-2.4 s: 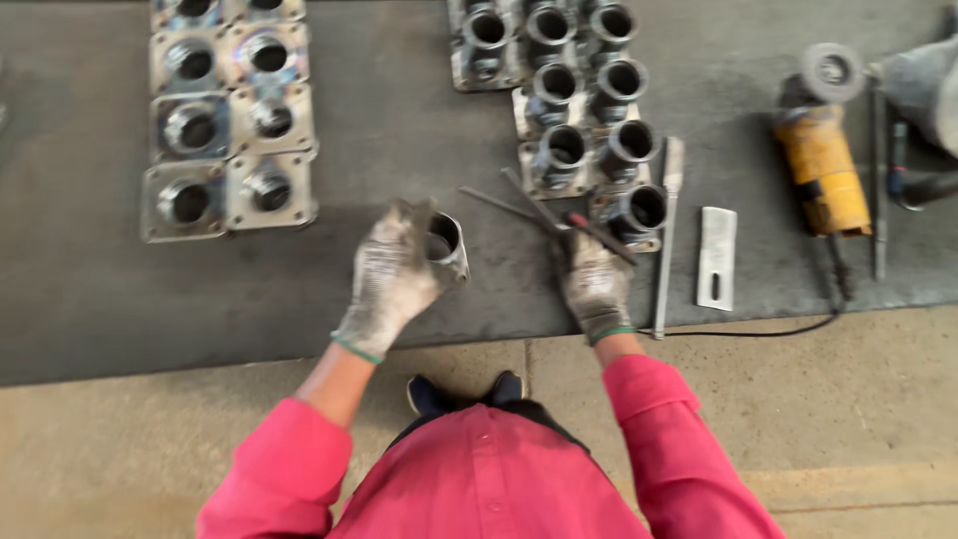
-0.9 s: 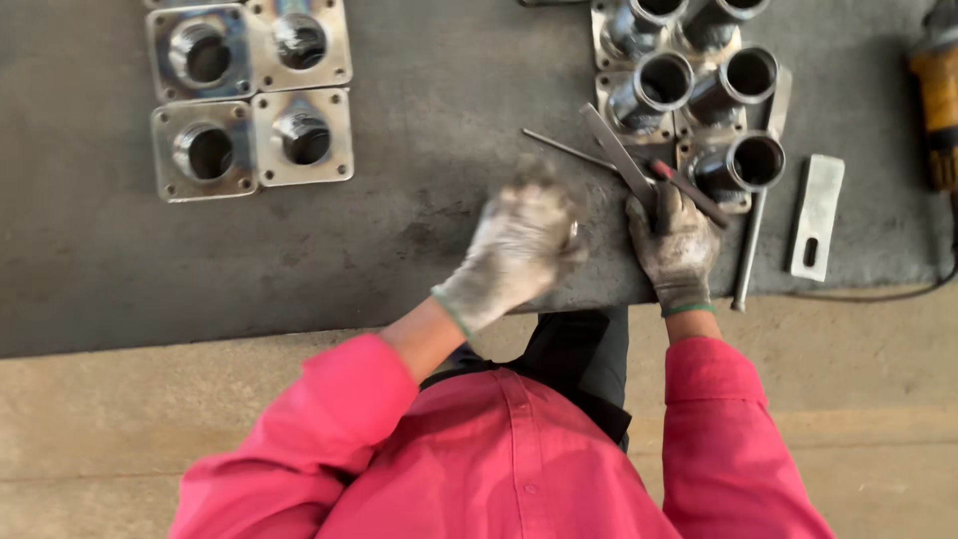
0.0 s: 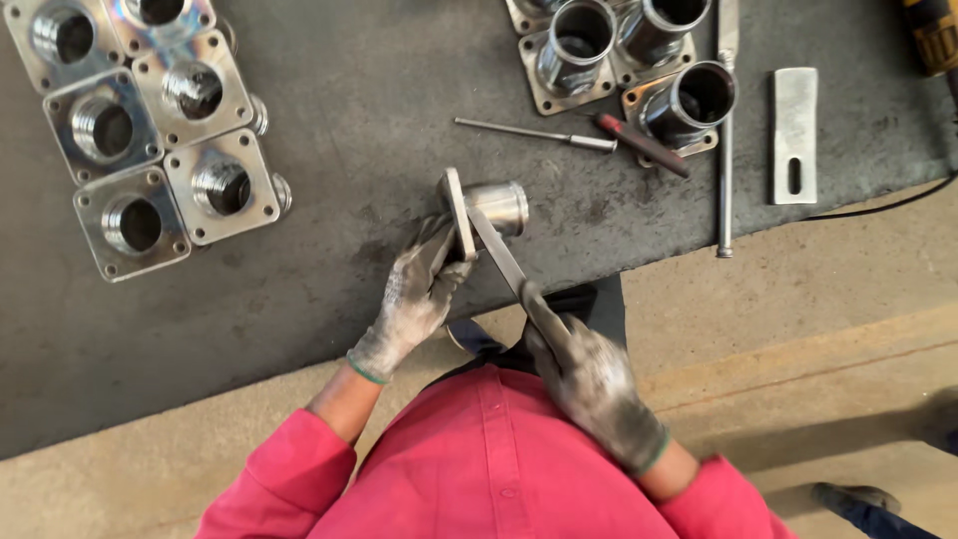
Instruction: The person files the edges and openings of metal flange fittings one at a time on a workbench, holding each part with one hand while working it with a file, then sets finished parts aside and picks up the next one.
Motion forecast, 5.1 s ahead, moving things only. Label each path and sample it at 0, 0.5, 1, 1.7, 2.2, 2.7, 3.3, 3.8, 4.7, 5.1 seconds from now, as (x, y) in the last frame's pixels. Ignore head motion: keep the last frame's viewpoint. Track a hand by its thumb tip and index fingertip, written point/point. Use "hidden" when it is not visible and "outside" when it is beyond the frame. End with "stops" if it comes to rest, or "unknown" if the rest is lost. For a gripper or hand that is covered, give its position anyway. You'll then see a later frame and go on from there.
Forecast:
square-flanged steel pipe fitting: (485, 211) (488, 169) (477, 181) (468, 188) (456, 198) (425, 218) (460, 215) (493, 240) stops
flat metal hand file: (509, 269) (493, 276) (499, 263) (483, 224) (491, 250) (517, 258) (499, 293) (482, 296) (519, 301) (495, 287)
left hand: (455, 260)/(468, 225) (458, 163)/(467, 160) (443, 164)/(450, 191) (435, 160)/(457, 184) (397, 164)/(432, 161) (376, 193)/(406, 185) (501, 233)/(484, 192) (531, 273)/(518, 231) (524, 208)/(533, 186) (511, 212)/(522, 195)
right hand: (531, 317)/(526, 262) (520, 336)/(517, 278) (520, 312)/(521, 263) (519, 290)/(518, 240) (538, 306)/(519, 258) (544, 315)/(531, 269) (553, 344)/(525, 299) (520, 346)/(498, 304) (558, 355)/(533, 309) (541, 345)/(522, 303)

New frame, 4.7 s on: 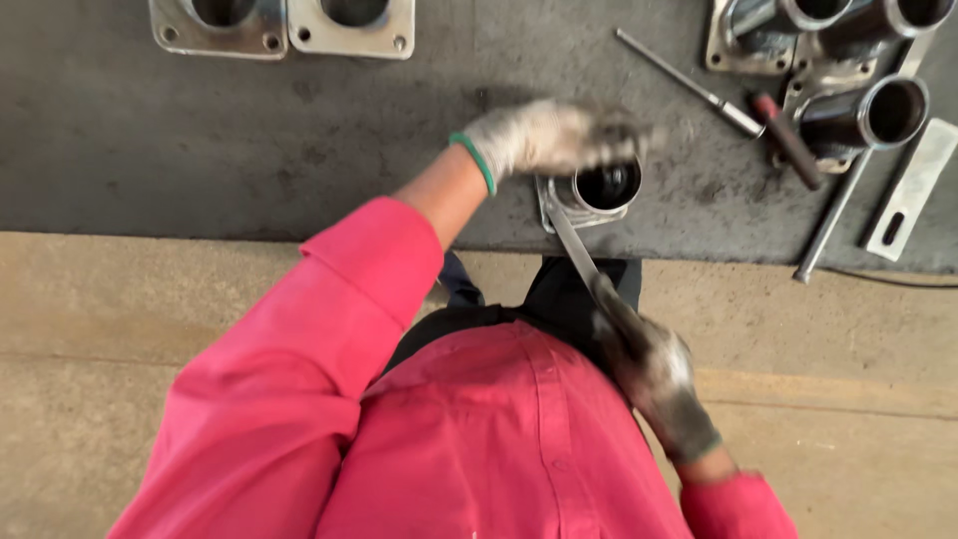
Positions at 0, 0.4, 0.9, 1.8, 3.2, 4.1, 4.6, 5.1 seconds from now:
square-flanged steel pipe fitting: (593, 187) (590, 187) (588, 183) (578, 178) (568, 141) (555, 155) (563, 163) (566, 166)
flat metal hand file: (578, 255) (559, 232) (556, 225) (634, 255) (634, 139) (668, 147) (603, 111) (539, 204)
left hand: (632, 162)/(641, 142) (609, 160)/(621, 148) (578, 98)/(591, 103) (468, 166)/(458, 122) (552, 174)/(543, 84) (548, 195)/(543, 121) (549, 209)/(549, 125) (552, 201)/(552, 122)
right hand: (596, 321)/(592, 268) (584, 305)/(583, 258) (587, 301)/(584, 259) (645, 317)/(640, 275) (628, 203)/(645, 156) (663, 214)/(689, 171) (620, 228)/(605, 182) (608, 257)/(592, 202)

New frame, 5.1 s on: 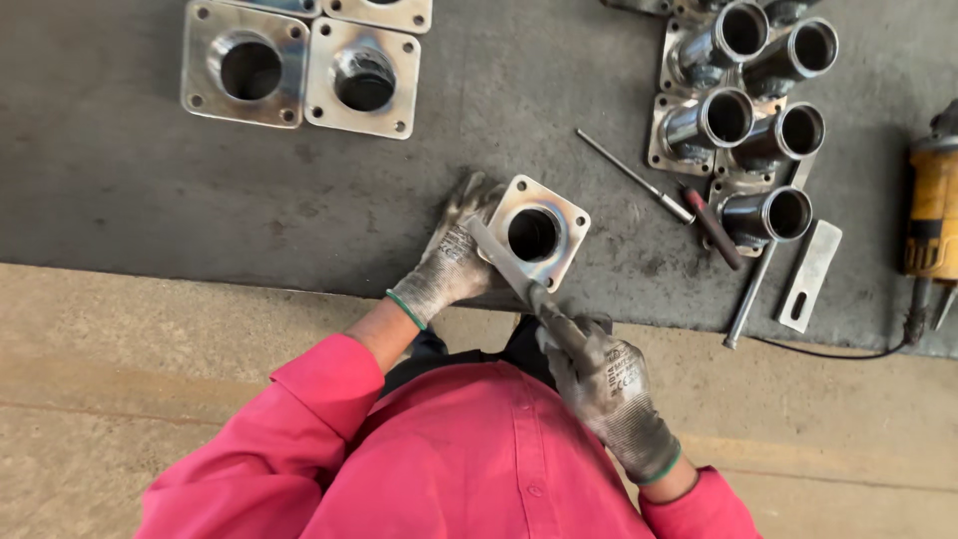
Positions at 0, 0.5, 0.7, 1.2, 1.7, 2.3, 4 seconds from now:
square-flanged steel pipe fitting: (533, 234) (532, 235) (537, 243) (539, 247) (540, 246) (536, 244) outside
flat metal hand file: (509, 266) (594, 212) (579, 242) (586, 217) (607, 281) (504, 275) hidden
left hand: (519, 263)/(522, 195) (525, 279)/(512, 204) (532, 274)/(504, 205) (539, 278)/(509, 211) (532, 282)/(509, 213) (532, 284)/(527, 208) (223, 184)/outside
right hand: (568, 317)/(555, 268) (592, 314)/(589, 273) (599, 317)/(605, 275) (597, 309)/(600, 265) (603, 344)/(610, 304) (571, 333)/(564, 297) unknown

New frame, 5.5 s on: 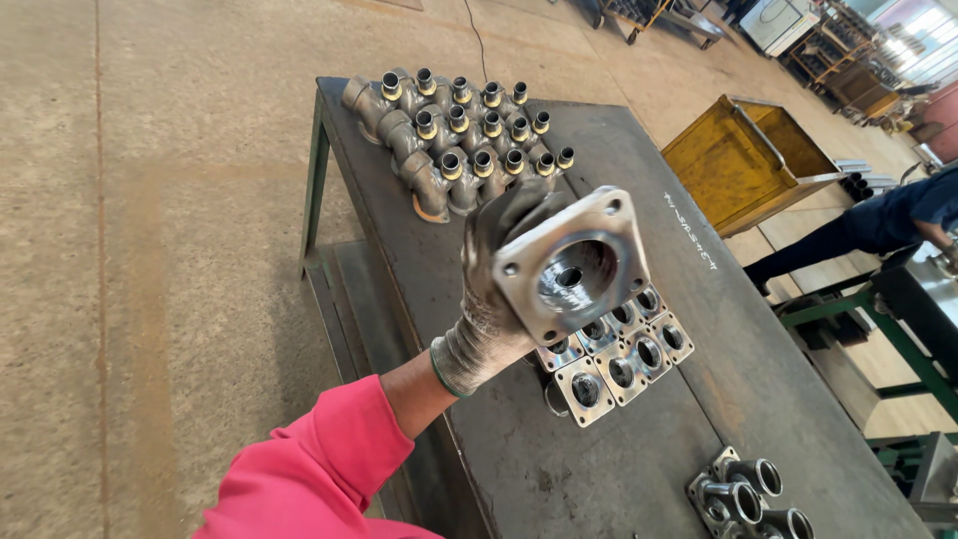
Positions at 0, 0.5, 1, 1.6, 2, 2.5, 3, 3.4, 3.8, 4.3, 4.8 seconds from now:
square-flanged steel pipe fitting: (569, 269) (588, 275) (590, 314) (497, 363) (512, 352) stops
square-flanged steel pipe fitting: (726, 503) (726, 503) (726, 503) (726, 503) (726, 503) (726, 503) (691, 493) (601, 517) (583, 531) outside outside
left hand: (601, 288)/(562, 199) (574, 304)/(573, 230) (558, 374)/(565, 304) (458, 402)/(480, 358) (470, 385)/(476, 332) (634, 512)/(662, 471) (683, 520)/(722, 470) outside/(599, 485) outside/(585, 505) outside/(566, 533) outside/(573, 514)

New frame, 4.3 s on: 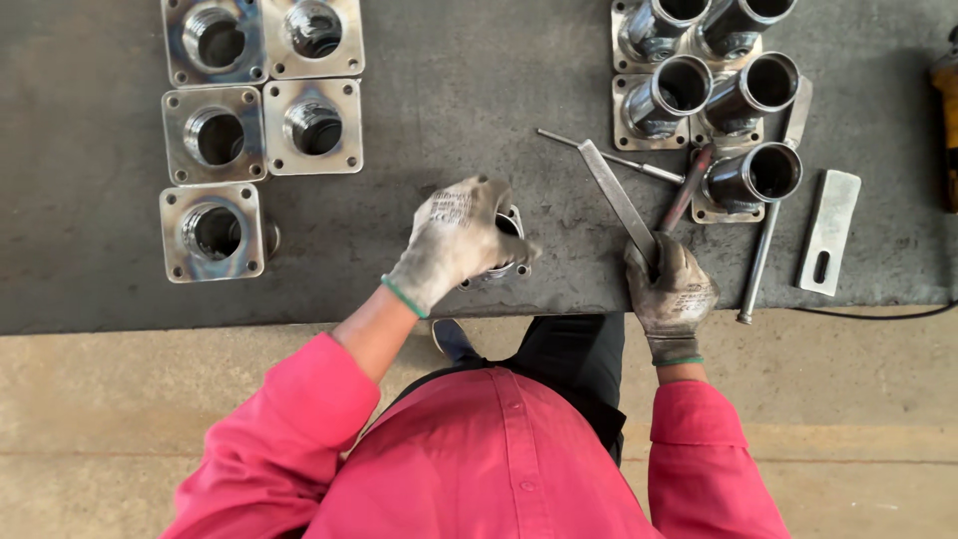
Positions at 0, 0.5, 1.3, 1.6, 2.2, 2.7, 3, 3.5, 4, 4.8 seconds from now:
flat metal hand file: (618, 199) (622, 199) (620, 200) (628, 201) (511, 253) (538, 261) (486, 247) (532, 285) (558, 296) (542, 279)
square-flanged steel pipe fitting: (501, 240) (491, 243) (494, 242) (489, 247) (514, 240) stops
left hand: (535, 251)/(497, 210) (490, 249)/(477, 203) (518, 278)/(482, 202) (482, 258)/(494, 209) (537, 285)/(513, 204) (537, 281)/(516, 205) (532, 287)/(513, 208) (538, 282)/(514, 205) (541, 279)/(511, 205) (542, 278)/(505, 206)
right hand: (631, 253)/(655, 237) (633, 258)/(658, 238) (633, 254)/(657, 240) (634, 260)/(655, 247) (620, 306)/(568, 282) (564, 327)/(548, 274) (547, 329)/(534, 287) (572, 344)/(558, 294) (633, 385)/(609, 347) (596, 363)/(593, 333)

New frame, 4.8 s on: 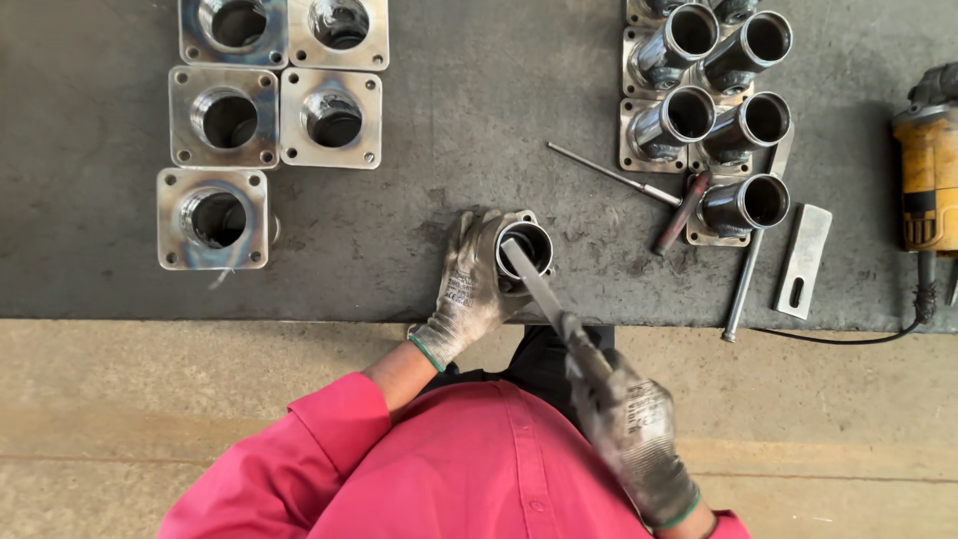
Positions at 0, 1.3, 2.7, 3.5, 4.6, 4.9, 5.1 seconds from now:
flat metal hand file: (539, 289) (609, 238) (580, 284) (562, 250) (561, 218) (550, 282) (515, 254)
square-flanged steel pipe fitting: (522, 250) (519, 256) (530, 237) (533, 211) (545, 180) (511, 211) (503, 229)
left hand: (539, 288)/(509, 214) (539, 281)/(526, 221) (490, 262)/(478, 197) (514, 224)/(508, 165) (528, 181)/(506, 125) (463, 167)/(479, 174) (465, 198)/(485, 205)
right hand: (588, 374)/(586, 345) (611, 292)/(633, 266) (589, 342)/(594, 327) (563, 323)/(584, 278) (556, 313)/(580, 268) (562, 361)/(569, 309) (548, 343)/(552, 292)

